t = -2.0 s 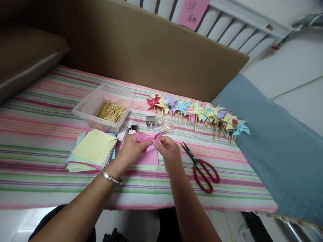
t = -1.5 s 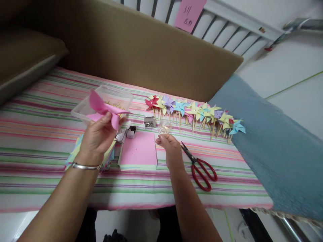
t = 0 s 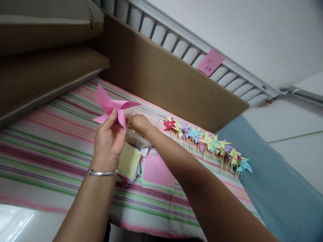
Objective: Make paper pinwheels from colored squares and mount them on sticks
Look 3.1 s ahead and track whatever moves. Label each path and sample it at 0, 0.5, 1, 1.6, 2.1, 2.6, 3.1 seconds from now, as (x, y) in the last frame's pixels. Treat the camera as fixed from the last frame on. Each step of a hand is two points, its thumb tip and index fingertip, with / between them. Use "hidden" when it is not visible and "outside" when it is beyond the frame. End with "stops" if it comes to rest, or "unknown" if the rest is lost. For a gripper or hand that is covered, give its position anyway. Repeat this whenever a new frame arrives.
pink paper pinwheel: (114, 108) (128, 111) (159, 130) (181, 167) (187, 170) stops
wooden stick: hidden (178, 147) (186, 169) (189, 162) (191, 173) hidden hidden
left hand: (117, 110)/(114, 113) (130, 114)/(126, 116) (162, 134)/(159, 132) (185, 167)/(185, 167) (187, 167)/(191, 168) (186, 165)/(190, 166) (186, 165)/(188, 166)
right hand: (129, 123)/(129, 125) (172, 141)/(166, 133) (189, 159)/(179, 158) (190, 163)/(184, 159) (190, 165)/(187, 167) stops

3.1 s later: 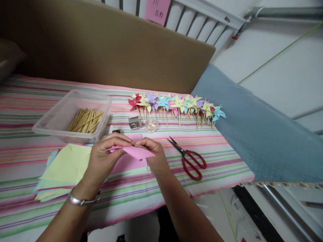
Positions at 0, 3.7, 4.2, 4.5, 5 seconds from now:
pink paper pinwheel: (133, 151) (213, 107) (215, 110) stops
right hand: (135, 146)/(135, 148) (208, 122)/(210, 121) (212, 121)/(214, 120) (212, 122)/(214, 121) (160, 131)/(158, 130)

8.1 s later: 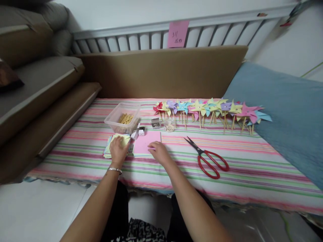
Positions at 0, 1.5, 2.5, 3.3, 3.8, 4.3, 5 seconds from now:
yellow paper square: (122, 140) (119, 140) (116, 138) (116, 124) (153, 132) (151, 132) (138, 125)
left hand: (129, 142)/(124, 137) (125, 140)/(124, 137) (118, 139)/(121, 141) (115, 130)/(118, 128) (146, 128)/(149, 128) (153, 133)/(153, 132) (141, 127)/(139, 124)
right hand: (149, 149)/(147, 148) (150, 150)/(148, 149) (150, 150)/(148, 149) (153, 141)/(150, 139) (163, 127)/(161, 130) (160, 130)/(159, 133) (205, 164)/(203, 157)

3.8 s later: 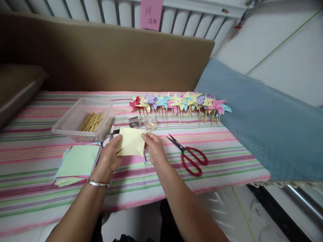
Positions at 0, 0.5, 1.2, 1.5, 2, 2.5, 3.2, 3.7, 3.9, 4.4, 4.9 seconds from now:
yellow paper square: (131, 142) (131, 142) (114, 133) (109, 134) (104, 133) (91, 127) (97, 122) (90, 119) (89, 120) (95, 120) (100, 122)
red-handled scissors: (185, 151) (185, 151) (185, 153) (184, 155) (186, 190) (137, 159) (139, 151) (132, 162) stops
left hand: (122, 135)/(126, 134) (131, 141)/(131, 138) (114, 135)/(111, 131) (108, 135)/(108, 132) (102, 135)/(105, 130) (87, 127)/(90, 125) (97, 121)/(96, 120) (88, 120)/(87, 117) (88, 120)/(87, 118) (93, 121)/(93, 119) (98, 122)/(99, 120)
right hand: (144, 133)/(142, 135) (140, 136)/(140, 139) (189, 163)/(186, 155) (188, 166)/(185, 154) (174, 206)/(169, 191) (119, 165)/(122, 156) (125, 151)/(126, 147) (115, 166)/(117, 158) (114, 168)/(116, 160) (114, 165)/(117, 159) (115, 164)/(117, 158)

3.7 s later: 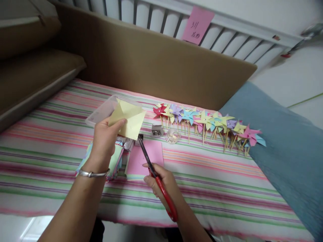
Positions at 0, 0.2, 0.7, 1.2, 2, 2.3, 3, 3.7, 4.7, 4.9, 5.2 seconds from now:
yellow paper square: (128, 120) (127, 120) (133, 122) (137, 125) (135, 126) (138, 125) (128, 119) (140, 125) (143, 126) (143, 126) (128, 119)
red-handled scissors: (155, 175) (154, 176) (154, 174) (155, 173) (155, 174) (158, 173) (161, 172) (160, 173) (160, 173) (160, 173) (157, 176)
left hand: (127, 120)/(125, 116) (127, 121)/(125, 117) (133, 123)/(130, 120) (137, 126)/(134, 123) (135, 124)/(132, 121) (137, 125)/(137, 121) (128, 121)/(124, 118) (141, 127)/(137, 124) (143, 128)/(140, 124) (143, 127)/(140, 125) (130, 120)/(127, 118)
right hand: (143, 177)/(142, 166) (142, 180)/(141, 168) (142, 176)/(142, 167) (144, 175)/(142, 166) (144, 179)/(143, 169) (147, 175)/(144, 167) (154, 173)/(148, 170) (149, 176)/(147, 171) (149, 174)/(148, 171) (148, 174)/(147, 170) (150, 178)/(146, 171)

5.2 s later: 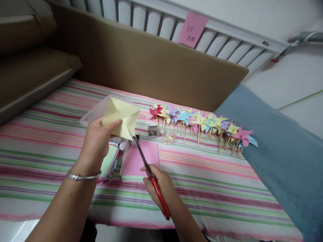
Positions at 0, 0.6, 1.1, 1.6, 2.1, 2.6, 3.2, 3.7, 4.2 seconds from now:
yellow paper square: (123, 119) (148, 159) (163, 149) (137, 130) (130, 130) (131, 131) (132, 132) (132, 132) (123, 125)
red-handled scissors: (151, 176) (176, 158) (187, 158) (163, 162) (154, 175) (154, 175) (154, 175) (153, 175) (163, 168)
left hand: (124, 121)/(121, 118) (150, 156)/(150, 151) (165, 149)/(164, 145) (141, 133)/(139, 128) (130, 133)/(133, 129) (133, 134)/(134, 131) (134, 135)/(136, 131) (134, 136)/(135, 133) (126, 128)/(128, 121)
right hand: (144, 178)/(141, 171) (169, 159)/(167, 150) (174, 157)/(178, 149) (153, 167)/(153, 153) (144, 180)/(142, 170) (143, 180)/(141, 171) (142, 180)/(141, 171) (141, 178)/(141, 172) (153, 171)/(151, 161)

